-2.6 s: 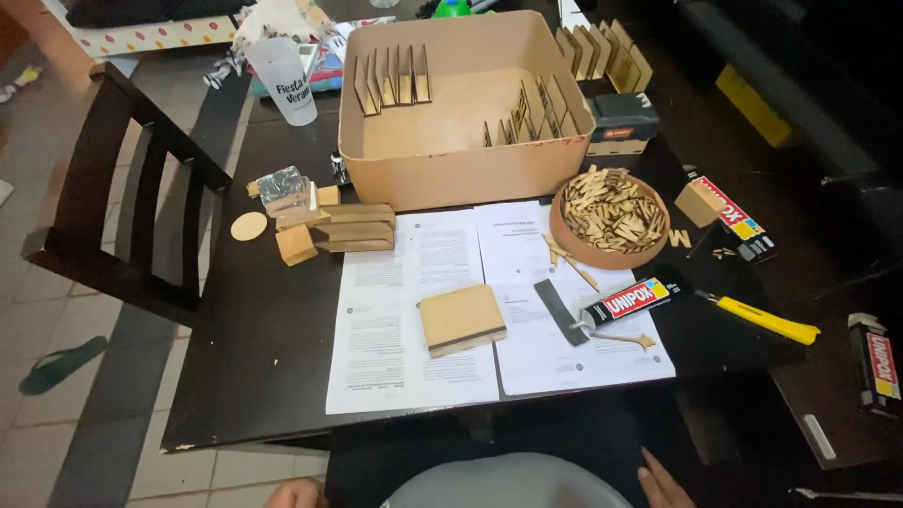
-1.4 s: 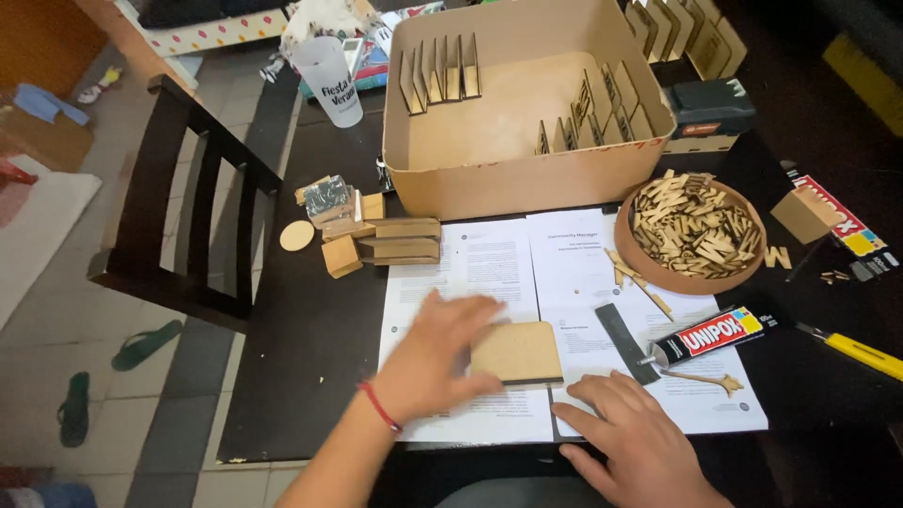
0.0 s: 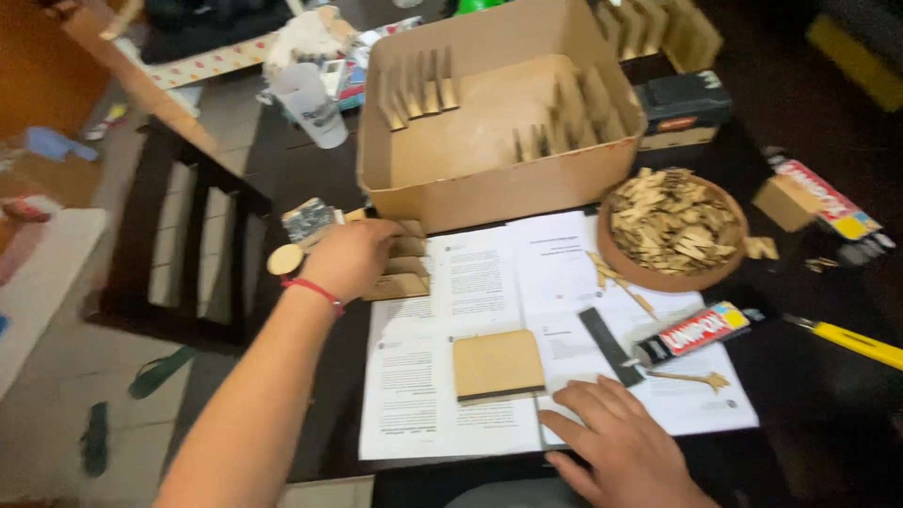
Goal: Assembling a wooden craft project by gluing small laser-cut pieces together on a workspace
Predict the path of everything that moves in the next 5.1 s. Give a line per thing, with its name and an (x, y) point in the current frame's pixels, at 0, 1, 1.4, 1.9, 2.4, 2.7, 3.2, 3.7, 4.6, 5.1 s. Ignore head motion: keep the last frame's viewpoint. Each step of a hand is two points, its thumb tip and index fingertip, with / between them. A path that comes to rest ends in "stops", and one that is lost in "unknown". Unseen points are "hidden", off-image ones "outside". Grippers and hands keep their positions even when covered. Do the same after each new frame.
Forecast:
wooden letter M: hidden hidden hidden hidden hidden (676, 177) (484, 278) (489, 279) (477, 292) (467, 294)
left hand: (375, 250)/(403, 234) (480, 288)/(490, 286) (471, 299)/(484, 305) (391, 272)/(419, 295) (382, 267)/(407, 288) (413, 276)/(428, 295) (470, 289)/(475, 264) (468, 278)/(469, 270) (462, 295)/(480, 280) (453, 287)/(470, 281)
right hand: (550, 457)/(542, 420) (668, 347)/(657, 320) (642, 238)/(632, 220) (631, 208)/(617, 183) (648, 198)/(632, 183) (672, 194)/(667, 161) (504, 281)/(507, 255) (500, 291)/(504, 275) (703, 219)/(693, 198) (652, 210)/(649, 194)

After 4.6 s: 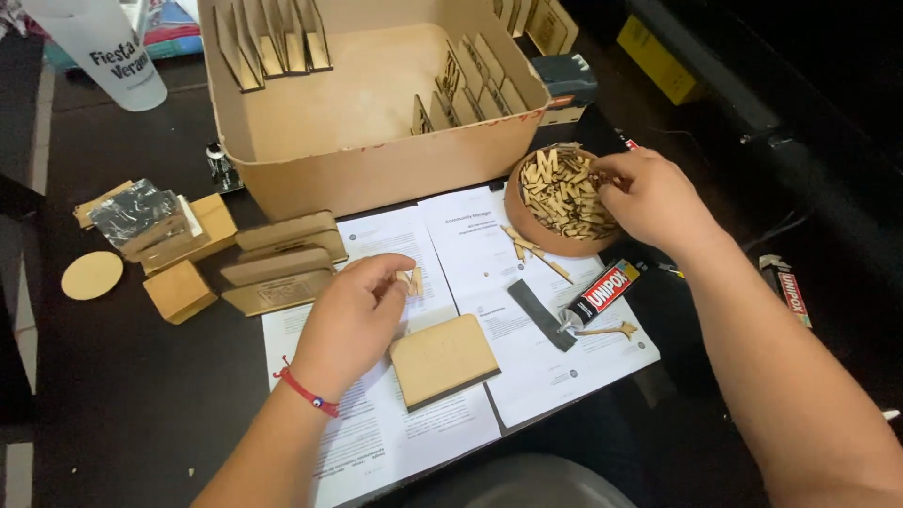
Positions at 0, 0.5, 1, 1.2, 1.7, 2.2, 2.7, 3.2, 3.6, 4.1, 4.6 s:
wooden letter M: (411, 281) (403, 285) (408, 290) (409, 290) (408, 287) (360, 257) (360, 259) (371, 271) hidden hidden hidden
small wooden number 5: hidden hidden hidden hidden (549, 183) (402, 310) stops
small wooden number 9: hidden hidden hidden hidden (549, 181) (402, 300) stops
left hand: (394, 287)/(410, 267) (387, 278)/(403, 269) (392, 282)/(408, 273) (392, 281)/(409, 273) (391, 280)/(408, 270) (340, 253)/(355, 241) (339, 254)/(353, 240) (356, 262)/(373, 257) (370, 284)/(392, 285) (381, 274)/(394, 292) (380, 310)/(399, 306)
right hand: (607, 188)/(594, 169) (562, 181)/(555, 167) (555, 185)/(549, 180) (557, 179)/(554, 175) (552, 191)/(548, 171) (409, 305)/(400, 299) (407, 273)/(397, 286) (442, 235)/(422, 234) (575, 180)/(560, 176) (552, 195)/(554, 193) (552, 195)/(554, 198)

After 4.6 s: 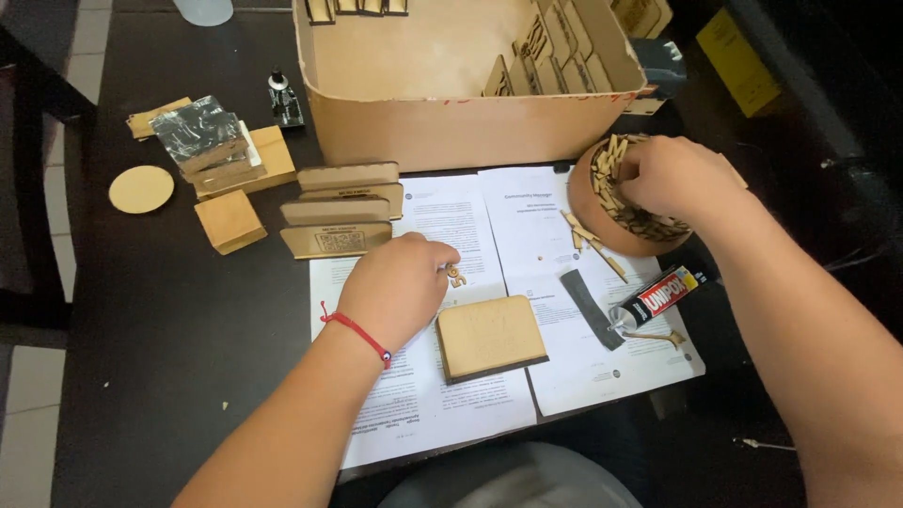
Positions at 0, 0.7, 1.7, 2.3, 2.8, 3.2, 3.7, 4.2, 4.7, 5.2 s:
wooden letter M: hidden hidden hidden (465, 257) hidden hidden hidden hidden hidden (444, 263)
small rounded wooden numeral: hidden hidden hidden (563, 210) (481, 241) (479, 243) (477, 246) (571, 216) (680, 190) (545, 233)
left hand: (432, 274)/(449, 273) (442, 258)/(444, 267) (443, 253)/(446, 278) (448, 250)/(456, 257) (465, 241)/(470, 249) (466, 245)/(469, 253) (460, 243)/(469, 252) (469, 244)/(484, 239) (466, 245)/(483, 245) (436, 267)/(457, 257)
right hand: (630, 184)/(627, 188) (645, 170)/(638, 177) (619, 184)/(597, 188) (568, 213)/(551, 210) (475, 256)/(456, 246) (474, 256)/(456, 248) (492, 255)/(472, 244) (581, 215)/(579, 198) (681, 193)/(678, 181) (553, 235)/(546, 220)

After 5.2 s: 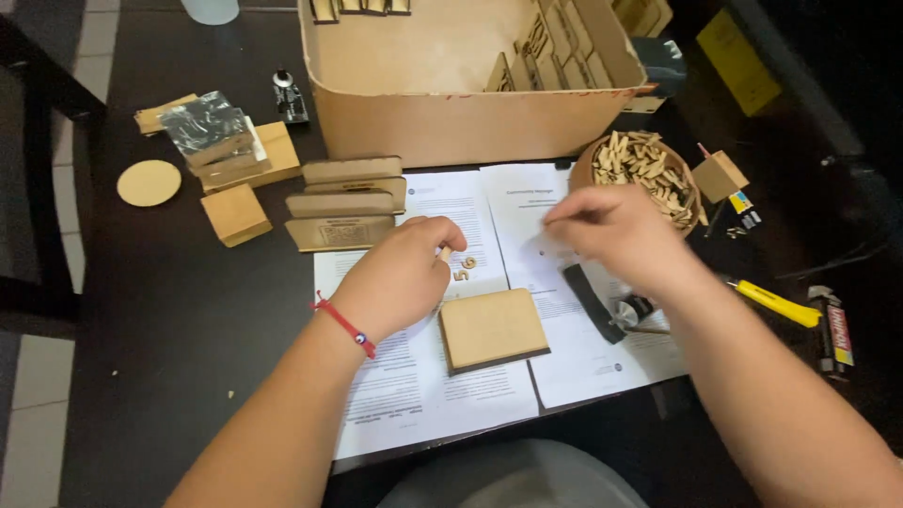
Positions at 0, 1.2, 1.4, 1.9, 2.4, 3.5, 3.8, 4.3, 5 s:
small rounded wooden numeral: (545, 226) (461, 266) stops
wooden letter K: hidden hidden hidden hidden hidden (637, 161) (545, 265) (522, 255) (532, 273)
left hand: (437, 259)/(458, 250) (432, 277)/(437, 246) (434, 279)/(438, 248) (433, 279)/(435, 249) (439, 277)/(438, 249) (454, 260)/(464, 236) (536, 308)/(536, 232) (529, 278)/(521, 235) (534, 293)/(557, 259)
right hand: (553, 229)/(546, 214) (658, 171)/(641, 158) (632, 173)/(617, 147) (659, 150)/(650, 154) (676, 173)/(678, 185) (637, 171)/(632, 170) (563, 268)/(538, 265) (535, 269)/(539, 252) (536, 278)/(541, 268)

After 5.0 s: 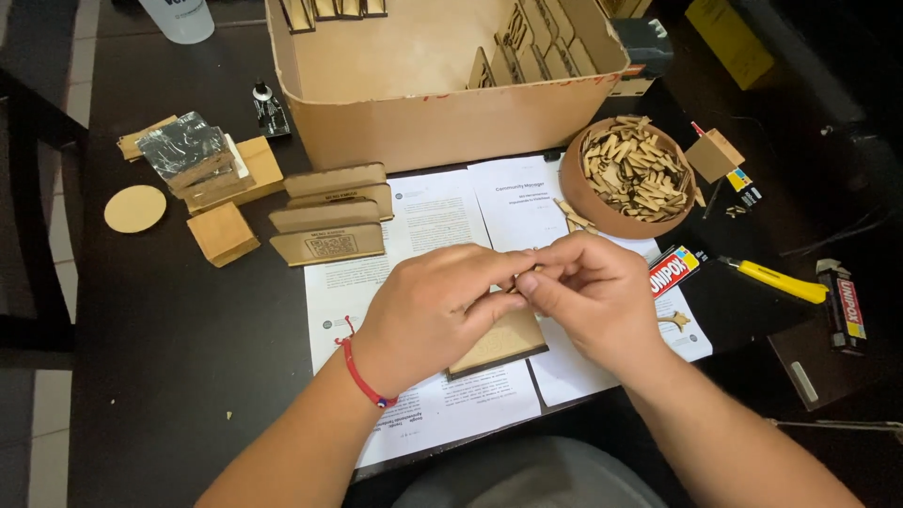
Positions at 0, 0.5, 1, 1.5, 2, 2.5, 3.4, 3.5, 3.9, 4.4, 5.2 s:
wooden letter K: (519, 275) (492, 257) (467, 242) (452, 259) (417, 277) stops
left hand: (522, 296)/(542, 260) (478, 247)/(494, 229) (449, 221)/(468, 207) (403, 274)/(411, 286) (412, 241)/(423, 240) (556, 373)/(534, 361) outside outside outside outside outside
right hand: (524, 280)/(528, 269) (511, 277)/(529, 247) (492, 248)/(479, 235) (472, 262)/(462, 260) (443, 260)/(434, 253) (566, 402)/(567, 372) outside outside outside outside outside

